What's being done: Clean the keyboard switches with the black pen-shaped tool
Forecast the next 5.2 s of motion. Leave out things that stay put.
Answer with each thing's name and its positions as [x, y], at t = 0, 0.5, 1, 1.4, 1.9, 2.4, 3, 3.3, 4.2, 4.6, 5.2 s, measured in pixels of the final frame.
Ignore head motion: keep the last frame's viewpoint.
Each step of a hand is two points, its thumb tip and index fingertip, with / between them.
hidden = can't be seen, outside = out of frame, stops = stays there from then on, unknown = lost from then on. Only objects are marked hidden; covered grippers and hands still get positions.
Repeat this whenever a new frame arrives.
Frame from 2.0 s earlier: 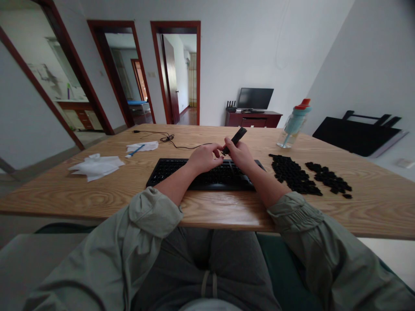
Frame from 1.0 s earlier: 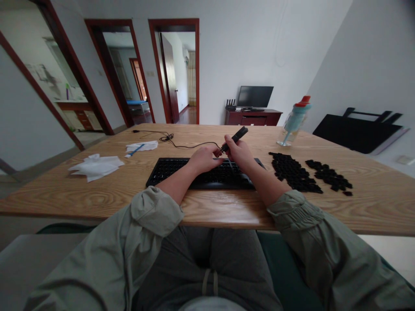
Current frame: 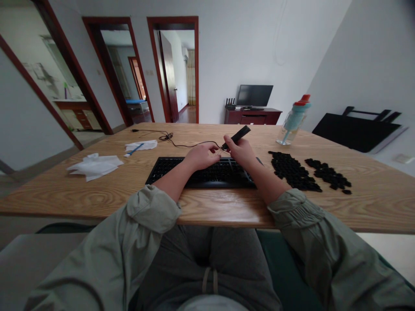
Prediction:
black pen-shaped tool: [236, 137] [235, 144] [235, 143] [234, 145] [235, 145] [235, 143] [230, 146] [230, 146] [229, 144] stops
left hand: [219, 156]/[220, 151] [213, 156]/[215, 156] [213, 159]/[215, 159] [213, 160]/[215, 160] [214, 159]/[215, 160] [214, 159]/[216, 159] [215, 160]/[215, 160] [215, 160]/[212, 159] [215, 159]/[217, 161] [217, 158]/[217, 160] [215, 156]/[214, 154]
right hand: [224, 137]/[225, 149] [224, 149]/[224, 151] [225, 149]/[227, 152] [224, 153]/[224, 154] [225, 153]/[225, 155] [224, 151]/[228, 155] [222, 155]/[221, 154] [221, 156]/[221, 154] [221, 152]/[220, 151] stops

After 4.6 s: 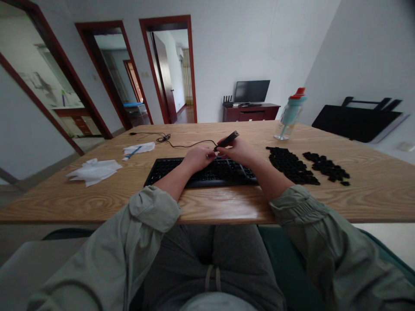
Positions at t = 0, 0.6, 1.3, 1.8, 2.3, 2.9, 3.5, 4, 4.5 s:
right hand: [217, 149]/[217, 146] [219, 149]/[220, 149] [212, 146]/[213, 152] [212, 147]/[214, 152] [211, 147]/[211, 153] [215, 144]/[216, 150] [216, 143]/[217, 150] [219, 138]/[217, 147] [219, 141]/[219, 148]

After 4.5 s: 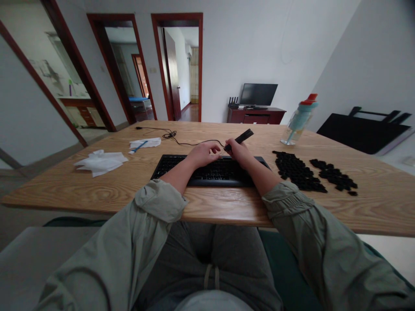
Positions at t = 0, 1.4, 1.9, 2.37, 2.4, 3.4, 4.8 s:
black pen-shaped tool: [239, 140] [240, 144] [239, 143] [236, 143] [237, 143] [231, 139] [228, 137]
left hand: [221, 156]/[220, 153] [216, 157]/[220, 158] [218, 157]/[220, 160] [218, 157]/[220, 160] [218, 158]/[220, 160] [218, 157]/[216, 158] [213, 161]/[216, 161]
right hand: [227, 141]/[227, 148] [227, 144]/[228, 151] [226, 146]/[227, 149] [220, 148]/[225, 149] [220, 148]/[225, 149] [217, 141]/[220, 146] [216, 134]/[220, 147]

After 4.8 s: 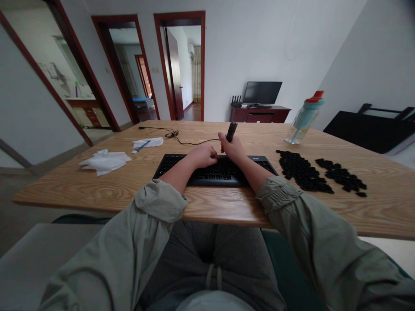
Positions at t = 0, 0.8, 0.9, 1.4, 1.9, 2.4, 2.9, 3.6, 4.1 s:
black pen-shaped tool: [230, 136] [227, 136] [227, 136] [228, 134] [229, 134] [231, 133] [235, 132] [224, 150] [292, 130]
left hand: [215, 160]/[218, 160] [219, 161]/[219, 160] [221, 162]/[220, 160] [222, 162]/[220, 161] [222, 161]/[221, 160] [222, 160]/[222, 159] [222, 158]/[223, 157] [211, 152]/[212, 154] [212, 153]/[212, 154]
right hand: [218, 133]/[222, 146] [216, 139]/[218, 146] [217, 139]/[219, 146] [218, 140]/[220, 143] [218, 139]/[221, 143] [220, 137]/[224, 142] [223, 130]/[227, 139] [224, 160]/[225, 160] [281, 139]/[282, 139]

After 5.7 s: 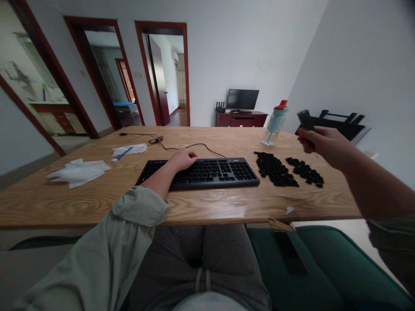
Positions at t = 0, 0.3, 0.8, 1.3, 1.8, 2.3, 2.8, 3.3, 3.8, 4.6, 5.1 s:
black pen-shaped tool: hidden [230, 126] [222, 145] [216, 146] [217, 148] [217, 148] [218, 150] [218, 148] [217, 151] [219, 154] [219, 155]

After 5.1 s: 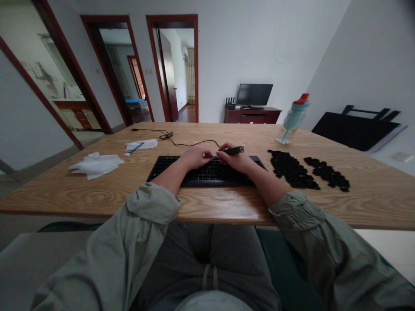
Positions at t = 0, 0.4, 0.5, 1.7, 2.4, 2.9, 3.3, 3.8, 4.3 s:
black pen-shaped tool: [231, 152] [230, 153] [230, 154] [231, 147] [232, 144] [223, 139] [220, 137] [217, 137] [215, 135]
left hand: [210, 159]/[212, 160] [211, 160]/[212, 162] [211, 159]/[212, 162] [212, 158]/[215, 159] [209, 153]/[209, 152] [209, 156]/[213, 153] [214, 149]/[212, 151] [218, 148]/[214, 148] [221, 133]/[219, 136]
right hand: [218, 154]/[219, 152] [217, 154]/[217, 153] [217, 154]/[217, 152] [218, 147]/[219, 147] [217, 146]/[218, 148] [212, 148]/[213, 150] [211, 145]/[210, 150] [215, 141]/[213, 148] [217, 156]/[214, 156]

